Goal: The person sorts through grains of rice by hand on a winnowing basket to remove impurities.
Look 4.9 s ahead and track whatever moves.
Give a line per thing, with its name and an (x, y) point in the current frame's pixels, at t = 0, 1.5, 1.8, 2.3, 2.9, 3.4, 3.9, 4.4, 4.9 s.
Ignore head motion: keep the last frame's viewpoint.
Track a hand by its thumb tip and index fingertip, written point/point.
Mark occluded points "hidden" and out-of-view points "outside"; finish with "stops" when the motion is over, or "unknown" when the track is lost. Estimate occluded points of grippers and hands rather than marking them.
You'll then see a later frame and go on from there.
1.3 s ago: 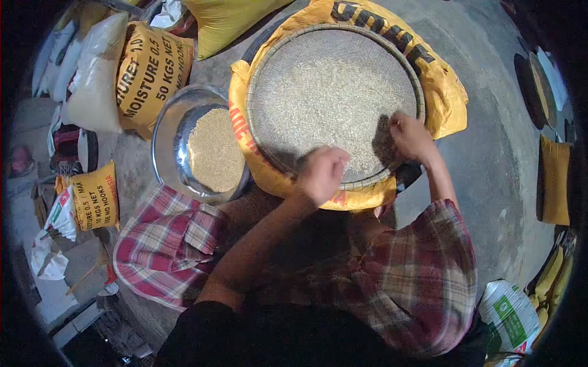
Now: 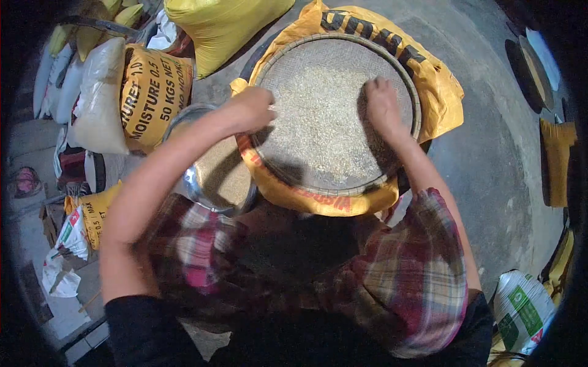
left hand: (273, 114)/(269, 104) (304, 80)/(303, 80) (321, 85)/(321, 81) (305, 99)/(307, 97) (294, 116)/(293, 114) (307, 106)/(301, 106) (322, 66)/(316, 66) (327, 70)/(325, 70) (307, 113)/(305, 111)
right hand: (373, 94)/(372, 89) (358, 68)/(361, 64) (331, 81)/(332, 76) (327, 93)/(325, 86) (335, 103)/(334, 104) (330, 106)/(329, 106) (357, 70)/(359, 68) (373, 107)/(375, 105) (343, 117)/(339, 110)

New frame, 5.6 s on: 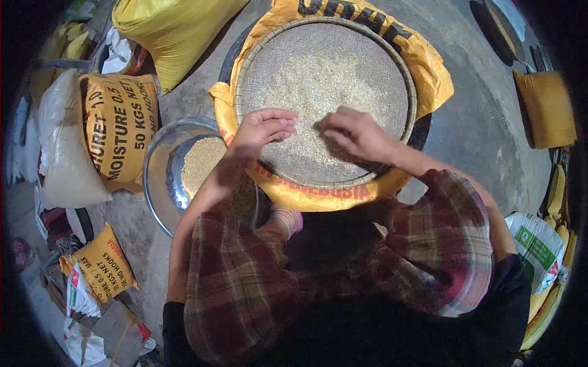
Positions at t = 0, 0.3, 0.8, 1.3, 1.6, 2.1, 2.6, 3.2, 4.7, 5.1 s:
left hand: (287, 117)/(294, 116) (302, 122)/(296, 120) (297, 113)/(288, 114) (337, 177)/(335, 173) (355, 163)/(356, 156) (331, 160)/(330, 159) (339, 166)/(338, 161) (317, 135)/(316, 136) (287, 69)/(284, 67) (297, 59)/(290, 57)
right hand: (331, 133)/(323, 125) (337, 148)/(331, 140) (387, 107)/(390, 102) (380, 132)/(383, 123) (379, 146)/(375, 139) (375, 128)/(376, 124) (367, 135)/(367, 134) (364, 60)/(363, 61) (379, 75)/(381, 73) (367, 73)/(368, 72)

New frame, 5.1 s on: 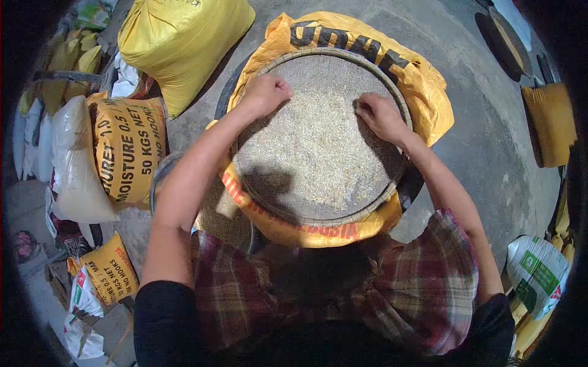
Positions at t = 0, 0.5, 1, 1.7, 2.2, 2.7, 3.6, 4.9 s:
left hand: (289, 96)/(283, 94) (293, 93)/(291, 90) (305, 94)/(298, 90) (279, 128)/(273, 123) (309, 106)/(303, 101) (270, 134)/(266, 131) (296, 152)/(294, 148) (341, 152)/(336, 143)
right hand: (360, 108)/(361, 107) (346, 117)/(349, 115) (349, 113)/(351, 109) (347, 105)/(350, 104) (314, 104)/(314, 100) (330, 99)/(332, 101) (339, 131)/(338, 132) (380, 130)/(383, 127)

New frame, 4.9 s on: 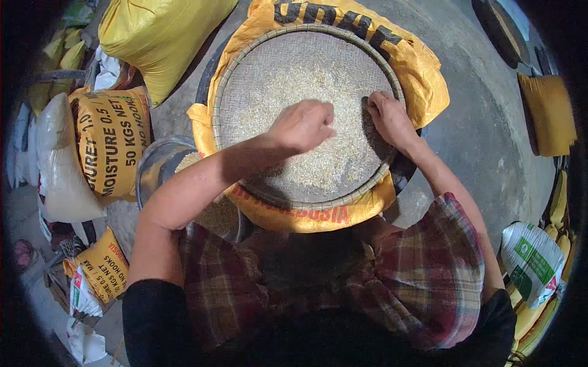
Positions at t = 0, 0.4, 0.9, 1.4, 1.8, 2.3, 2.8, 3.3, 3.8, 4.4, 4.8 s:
pile of pale rice grains: (311, 128) (311, 128) (311, 128) (311, 128) (311, 128) (262, 140) (304, 118) (298, 119) (301, 116) (298, 109) (296, 114)
left hand: (330, 131)/(324, 121) (324, 120)/(321, 113) (309, 70)/(310, 79) (262, 84)/(271, 99) (196, 196)/(191, 192) (201, 187)/(195, 178) (202, 174)/(196, 160) (238, 167)/(234, 156) (236, 167)/(233, 158) (234, 169)/(233, 163) (234, 168)/(232, 163)
right hand: (371, 109)/(374, 105) (350, 85)/(353, 85) (330, 82)/(332, 77) (332, 101)/(333, 96) (312, 144)/(313, 136) (272, 156)/(265, 141) (314, 123)/(309, 102) (331, 164)/(322, 143) (342, 88)/(347, 78) (278, 160)/(266, 146) (319, 104)/(316, 86)

